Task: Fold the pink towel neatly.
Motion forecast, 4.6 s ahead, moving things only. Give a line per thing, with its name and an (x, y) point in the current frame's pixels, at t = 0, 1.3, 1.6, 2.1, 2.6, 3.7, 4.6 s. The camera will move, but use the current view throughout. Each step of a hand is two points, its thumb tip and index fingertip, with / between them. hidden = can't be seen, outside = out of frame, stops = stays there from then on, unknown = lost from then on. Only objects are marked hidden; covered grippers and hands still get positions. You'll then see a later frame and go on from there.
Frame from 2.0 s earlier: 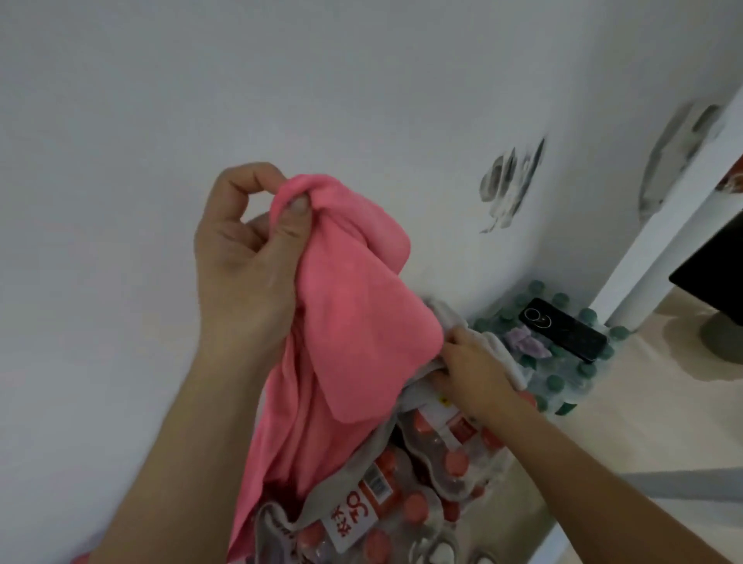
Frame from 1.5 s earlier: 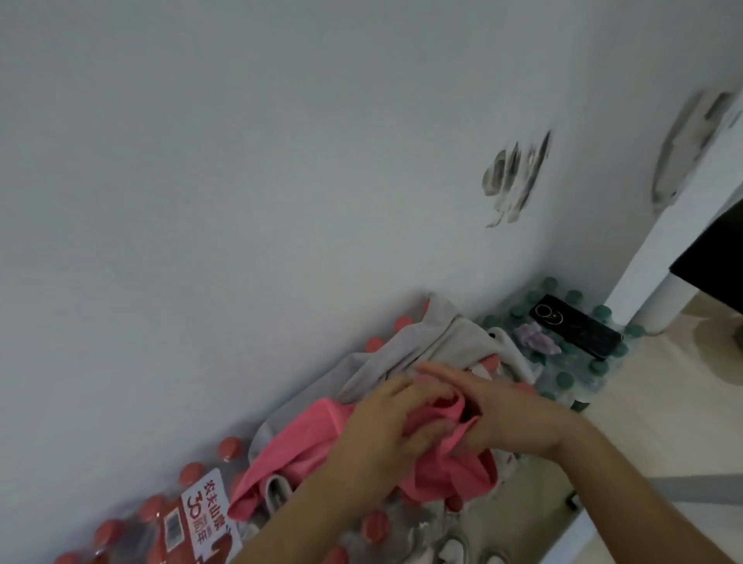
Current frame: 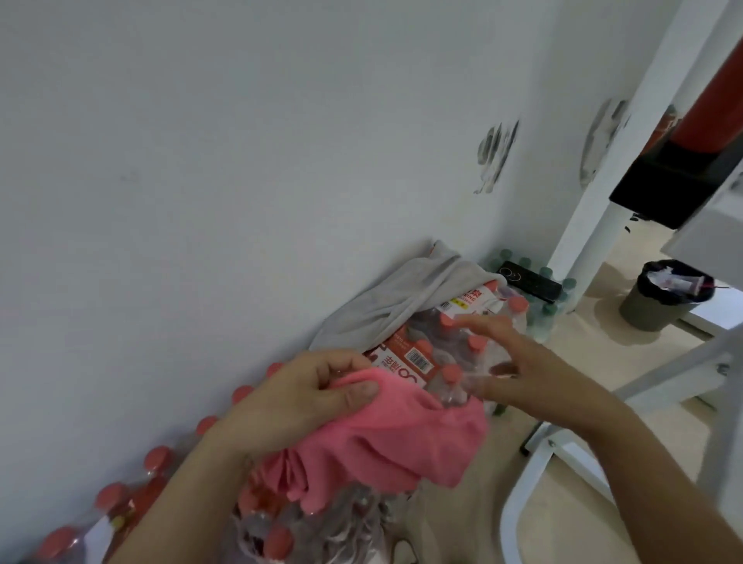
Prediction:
pink towel: (383, 436) outside outside outside outside (177, 533) (214, 512)
left hand: (384, 390)/(387, 394) outside outside outside outside (325, 484)/(326, 438) (283, 332)/(287, 331)
right hand: (456, 386)/(447, 325) (359, 509)/(315, 527) (279, 398)/(259, 418) (281, 420)/(267, 406) (256, 414)/(239, 397) (368, 441)/(365, 447) (319, 420)/(321, 391)

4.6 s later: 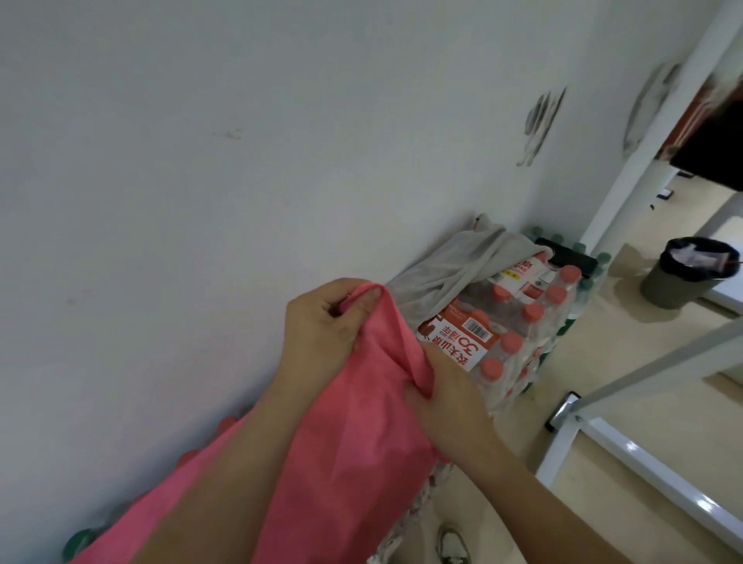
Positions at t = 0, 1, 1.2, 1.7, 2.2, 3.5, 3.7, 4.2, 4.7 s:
pink towel: (319, 465) (406, 396) (366, 375) (349, 422) (372, 432) (312, 464) (310, 466) (318, 449) (324, 449)
left hand: (374, 292)/(382, 290) (421, 274)/(417, 250) (454, 294)/(440, 276) (450, 315)/(439, 297) (163, 546)/(175, 515) (118, 560)/(124, 506) (111, 551)/(112, 497) (117, 539)/(110, 497) (83, 529)/(95, 515)
right hand: (402, 381)/(401, 355) (532, 342)/(530, 333) (511, 336)/(507, 307) (469, 353)/(474, 331) (351, 427)/(337, 391) outside outside outside outside

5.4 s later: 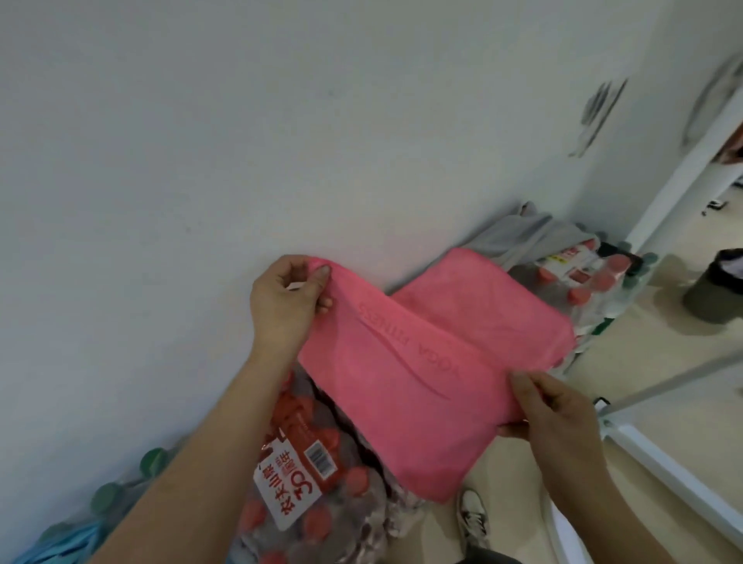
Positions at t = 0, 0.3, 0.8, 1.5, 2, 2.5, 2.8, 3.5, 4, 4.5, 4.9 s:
pink towel: (430, 372) (476, 334) (476, 327) (471, 313) (480, 309) (486, 309) (486, 299) (523, 307) (340, 452) (327, 470) (316, 457)
left hand: (322, 270)/(320, 270) (424, 218)/(421, 217) (462, 251)/(463, 250) (458, 242)/(462, 238) (462, 231)/(465, 230) (390, 304)/(373, 312) (385, 290)/(367, 301) (464, 400)/(496, 379) outside outside outside
right hand: (510, 371)/(497, 379) (590, 312)/(574, 325) (543, 270)/(529, 270) (462, 240)/(465, 238) (468, 230)/(466, 231) (488, 217)/(489, 205) (491, 204)/(496, 194) (478, 112)/(468, 105) (234, 374)/(222, 376) (200, 423)/(179, 416) (401, 411)/(390, 390)

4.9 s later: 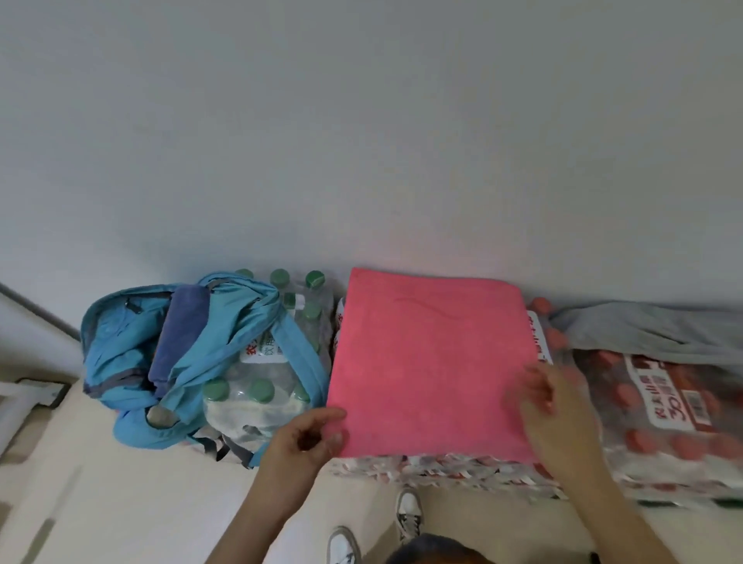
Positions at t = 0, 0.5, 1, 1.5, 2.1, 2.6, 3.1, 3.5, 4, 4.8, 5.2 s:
pink towel: (435, 364) (438, 371) (444, 380) (457, 383) (470, 414) (460, 364) (455, 354) (454, 354) (455, 358) (427, 348) (356, 338)
left hand: (344, 436)/(348, 417) (343, 441)/(353, 433) (340, 449)/(364, 432) (358, 444)/(374, 428) (336, 426)/(362, 438) (365, 299)/(367, 314) (368, 297)/(359, 301) (432, 347)/(417, 319) (379, 338)/(365, 313) (342, 344)/(354, 306) (274, 324)/(298, 287)
right hand: (522, 390)/(523, 368) (543, 460)/(550, 455) (557, 466)/(557, 470) (572, 498)/(566, 464) (637, 533)/(629, 512) (561, 333)/(568, 338) (541, 320)/(546, 322) (491, 343)/(492, 311) (500, 349)/(509, 321) (399, 326)/(405, 288) (340, 332)/(357, 302)

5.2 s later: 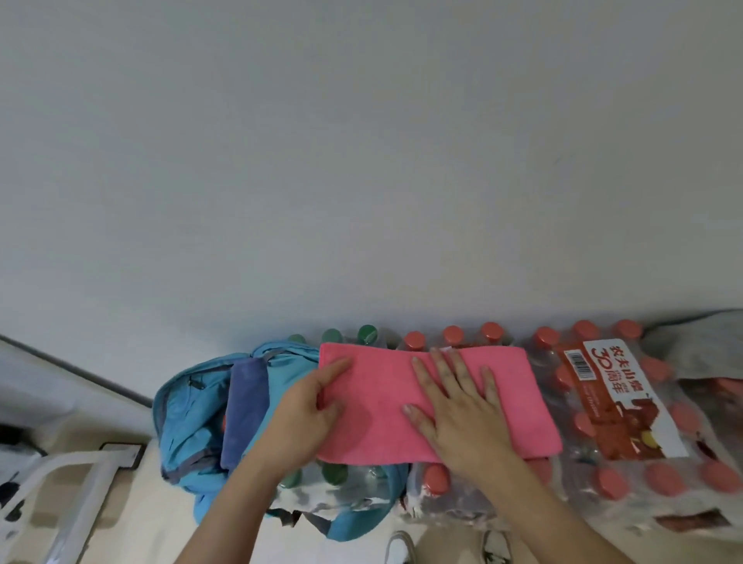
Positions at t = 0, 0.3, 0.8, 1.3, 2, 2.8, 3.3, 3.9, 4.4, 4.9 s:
pink towel: (424, 404) (407, 403) (456, 391) (444, 404) (461, 408) (464, 396) (460, 399) (470, 404) (470, 325) (473, 411)
left hand: (336, 402)/(354, 357) (327, 405)/(340, 356) (399, 372)/(394, 348) (438, 362)/(442, 350) (493, 348)/(477, 346) (493, 427)/(500, 379) (506, 442)/(507, 374) (432, 402)/(447, 343) (449, 371)/(461, 361) (458, 490)/(455, 457)
right hand: (405, 399)/(416, 358) (397, 405)/(403, 352) (369, 428)/(392, 360) (462, 398)/(462, 372) (509, 393)/(511, 395) (506, 410)/(512, 395) (501, 396)/(512, 371) (495, 393)/(501, 389) (504, 378)/(484, 364) (529, 452)/(535, 443)

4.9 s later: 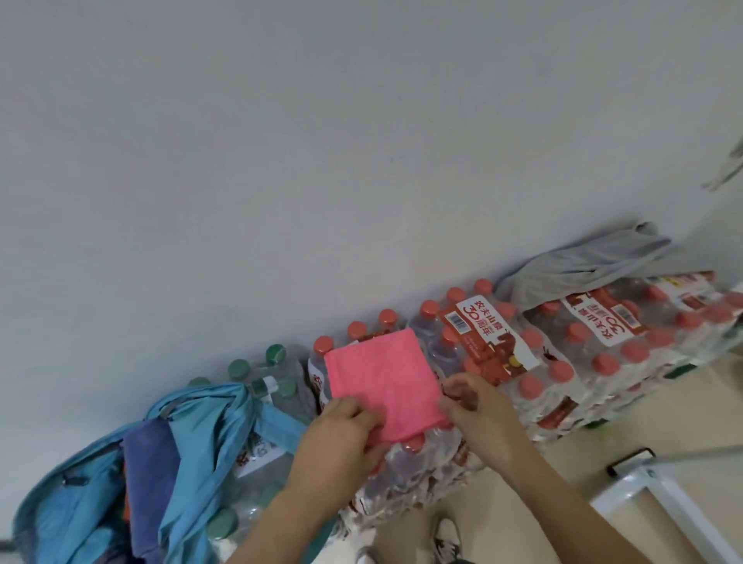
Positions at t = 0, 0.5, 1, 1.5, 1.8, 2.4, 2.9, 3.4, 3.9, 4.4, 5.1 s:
pink towel: (385, 386) (385, 385) (382, 375) (384, 391) (384, 390) (387, 387) (388, 384) (380, 384) (380, 367) (274, 457) outside
left hand: (390, 459)/(381, 433) (367, 473)/(394, 445) (392, 457)/(387, 433) (393, 441)/(400, 426) (381, 417)/(385, 392) (359, 371)/(351, 376) (362, 397)/(373, 380) (369, 415)/(364, 381) (354, 371)/(346, 361) (268, 454)/(266, 432) outside
right hand: (436, 403)/(438, 393) (436, 409)/(447, 399) (415, 431)/(410, 410) (426, 447)/(423, 440) (412, 403)/(421, 406) (399, 358)/(403, 346) (403, 366)/(408, 340) (415, 409)/(397, 375) (404, 381)/(394, 359) (296, 498)/(286, 449) (202, 458)/(208, 399)

